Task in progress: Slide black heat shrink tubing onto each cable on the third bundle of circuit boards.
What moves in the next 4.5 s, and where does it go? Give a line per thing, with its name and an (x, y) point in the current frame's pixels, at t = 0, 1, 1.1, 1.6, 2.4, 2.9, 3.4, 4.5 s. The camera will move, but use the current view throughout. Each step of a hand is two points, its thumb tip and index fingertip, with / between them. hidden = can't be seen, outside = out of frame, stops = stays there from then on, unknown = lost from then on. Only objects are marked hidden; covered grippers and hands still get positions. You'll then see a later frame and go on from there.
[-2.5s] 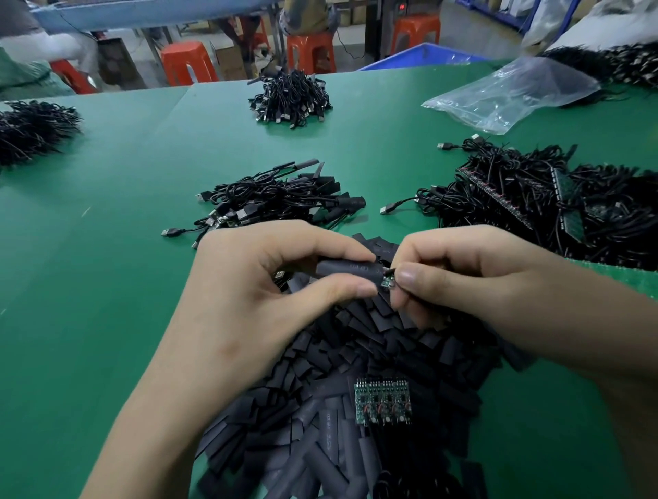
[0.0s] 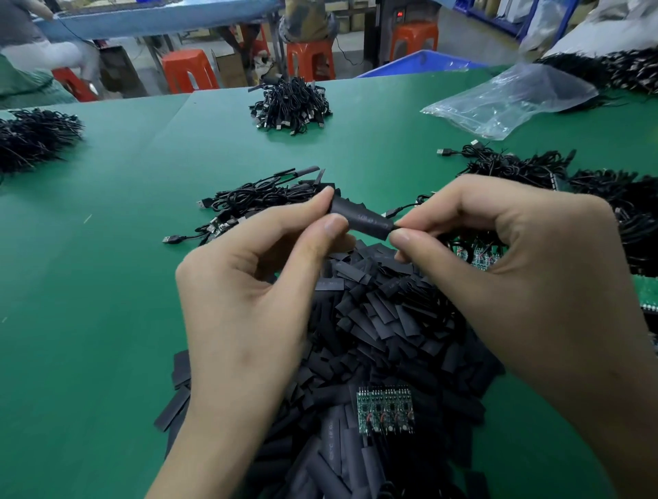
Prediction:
black USB cable with small circuit board: (396, 229) (264, 158) (264, 148) hidden hidden hidden hidden hidden
black heat shrink tube: (362, 218) (309, 155) (301, 145) hidden hidden hidden hidden hidden
green circuit board strip with black cables: (389, 414) (389, 414) (389, 414) (389, 414) (408, 332) (415, 329) (384, 398) (370, 391)
black USB cable with small circuit board: (364, 412) (364, 412) (364, 412) (364, 412) (376, 356) (375, 332) (365, 336) (414, 246)
left hand: (326, 227)/(333, 189) (253, 170)/(250, 154) (256, 164)/(251, 144) (384, 336)/(372, 333) (391, 344)/(384, 328) (386, 320)/(388, 318) (383, 330)/(373, 313) (337, 271)/(337, 254)
right hand: (395, 227)/(399, 237) (473, 179)/(467, 186) (474, 181)/(468, 188) (411, 271)/(413, 286) (379, 354)/(398, 356) (396, 327)/(395, 328) (383, 427)/(380, 397) (413, 245)/(457, 297)

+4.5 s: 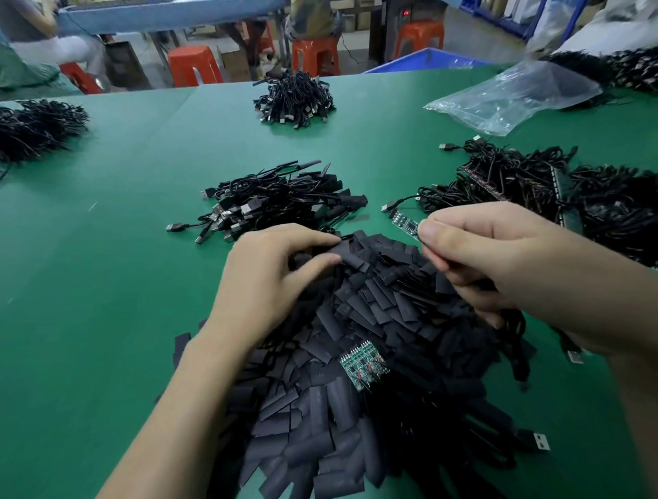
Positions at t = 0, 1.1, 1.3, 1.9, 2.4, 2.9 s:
black USB cable with small circuit board: (411, 226) (402, 295) (402, 305) (400, 285) (404, 286) (402, 255)
black heat shrink tube: hidden (368, 295) (367, 306) (366, 282) (374, 282) (364, 252)
left hand: (337, 256)/(337, 240) (373, 304)/(378, 281) (375, 318)/(381, 293) (374, 291)/(377, 269) (378, 289)/(383, 264) (378, 266)/(375, 234)
right hand: (410, 225)/(452, 276) (399, 287)/(467, 307) (398, 298)/(467, 319) (402, 285)/(459, 317) (404, 286)/(454, 311) (408, 249)/(394, 286)

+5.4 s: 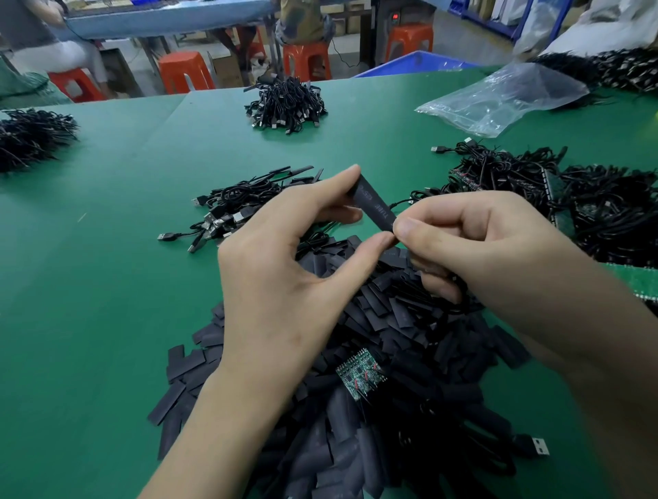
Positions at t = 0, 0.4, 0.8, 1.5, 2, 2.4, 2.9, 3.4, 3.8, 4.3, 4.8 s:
green circuit board strip with black cables: (364, 376) (364, 376) (364, 376) (364, 376) (373, 373) (400, 347) (406, 300) (413, 290) (393, 394) (359, 394) (359, 394)
black USB cable with small circuit board: (397, 231) (387, 239) (424, 246) (266, 175) stops
black heat shrink tube: (372, 204) (359, 204) (408, 146) (288, 163) stops
black USB cable with small circuit board: (350, 382) (350, 382) (350, 382) (350, 382) (368, 364) (384, 349) (384, 293) (377, 288) (360, 301) (398, 227) (391, 228)
black USB cable with small circuit board: hidden hidden hidden hidden hidden hidden hidden (407, 290) (378, 349) (353, 399) (353, 399)
left hand: (396, 231)/(374, 160) (360, 229)/(336, 175) (400, 255)/(400, 234) (262, 157)/(246, 138) (380, 392)/(325, 354) (391, 340)/(371, 329) (386, 297)/(378, 296) (393, 305)/(383, 285) (374, 318)/(363, 290) (341, 252)/(335, 265) (329, 313)/(304, 314)
right hand: (395, 226)/(396, 262) (389, 249)/(380, 263) (425, 206)/(404, 216) (495, 158)/(452, 152) (405, 252)/(389, 258) (367, 333)/(378, 328) (403, 282)/(395, 289) (407, 266)/(406, 282) (393, 409)/(387, 384) (408, 233)/(419, 279) (395, 233)/(419, 273)

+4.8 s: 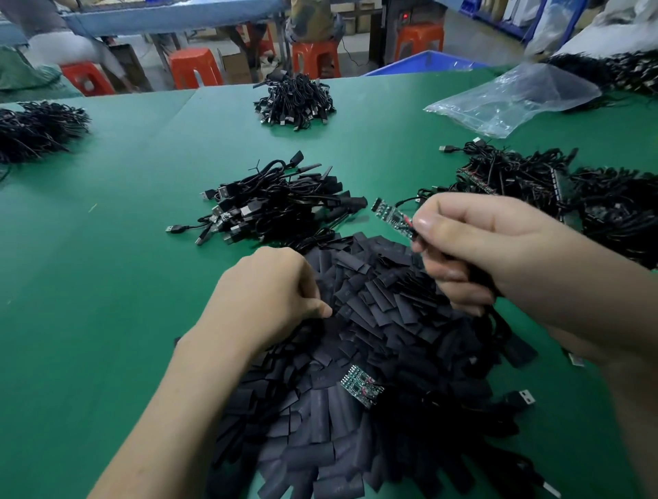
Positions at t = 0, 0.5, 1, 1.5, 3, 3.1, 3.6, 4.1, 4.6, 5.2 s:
black USB cable with small circuit board: (399, 221) (397, 226) (402, 240) (406, 255) (399, 247) (397, 242) (407, 240) (418, 238) (432, 255) (355, 212)
black heat shrink tube: hidden (360, 255) (340, 233) (352, 244) (361, 243) (354, 238) (366, 247) (381, 202) (387, 174) (390, 152)
left hand: (334, 307)/(309, 307) (360, 276)/(360, 234) (358, 245)/(357, 218) (367, 257)/(368, 230) (387, 254)/(388, 232) (380, 248)/(378, 227) (387, 253)/(385, 230) (372, 203)/(362, 183) (384, 207)/(360, 156) (352, 240)/(354, 246)
right hand: (403, 226)/(426, 266) (372, 265)/(391, 284) (419, 232)/(439, 292) (411, 248)/(449, 301) (396, 244)/(400, 280) (396, 239)/(404, 277) (402, 248)/(406, 288) (400, 220)/(404, 259) (422, 201)/(401, 230) (441, 175)/(426, 169)

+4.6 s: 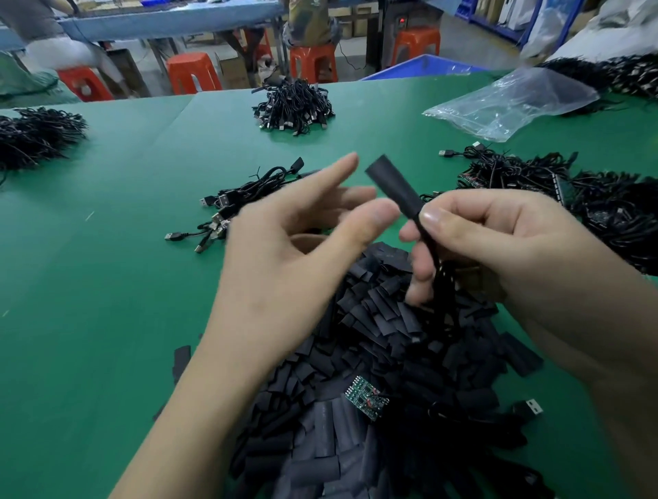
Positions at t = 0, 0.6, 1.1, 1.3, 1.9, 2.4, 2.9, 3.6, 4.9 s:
green circuit board strip with black cables: (369, 398) (369, 398) (369, 398) (369, 398) (376, 404) (430, 334) (416, 317) (422, 288) (446, 400)
black USB cable with small circuit board: (440, 268) (359, 221) (276, 181) hidden hidden hidden hidden hidden hidden
black heat shrink tube: (394, 185) (394, 161) (298, 170) stops
black USB cable with small circuit board: (363, 403) (363, 403) (363, 403) (363, 403) (371, 410) (414, 345) (390, 319) (396, 289) (388, 292)
left hand: (391, 219)/(364, 165) (356, 250)/(358, 256) (281, 167)/(268, 155) (348, 274)/(342, 272) (368, 416)/(356, 379) (431, 333)/(427, 297) (423, 278)/(396, 253) (432, 260)/(400, 269) (411, 260)/(396, 265)
right hand: (429, 213)/(408, 243) (447, 185)/(431, 178) (447, 195)/(447, 206) (438, 208)/(438, 220) (395, 283)/(410, 268) (429, 280)/(417, 227) (416, 256)/(418, 303) (401, 260)/(414, 278) (410, 396)/(417, 374)

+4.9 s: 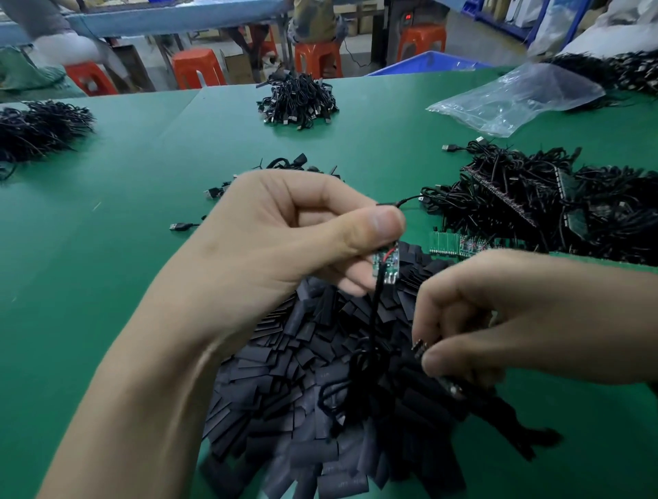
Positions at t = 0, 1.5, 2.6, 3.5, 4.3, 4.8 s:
green circuit board strip with black cables: (442, 376) (360, 404) stops
black USB cable with small circuit board: (386, 265) (428, 190) (406, 236) (412, 265) stops
black heat shrink tube: hidden hidden (360, 241) (358, 262) (362, 264) (369, 261)
left hand: (409, 237)/(395, 242) (325, 297)/(303, 296) (373, 262)/(374, 231) (368, 276)/(383, 246) (379, 279)/(390, 252) (382, 273)/(390, 246)
right hand: (407, 373)/(415, 354) (399, 252)/(414, 263) (419, 226)/(444, 266) (422, 250)/(463, 288) (411, 246)/(444, 284) (411, 246)/(447, 290)

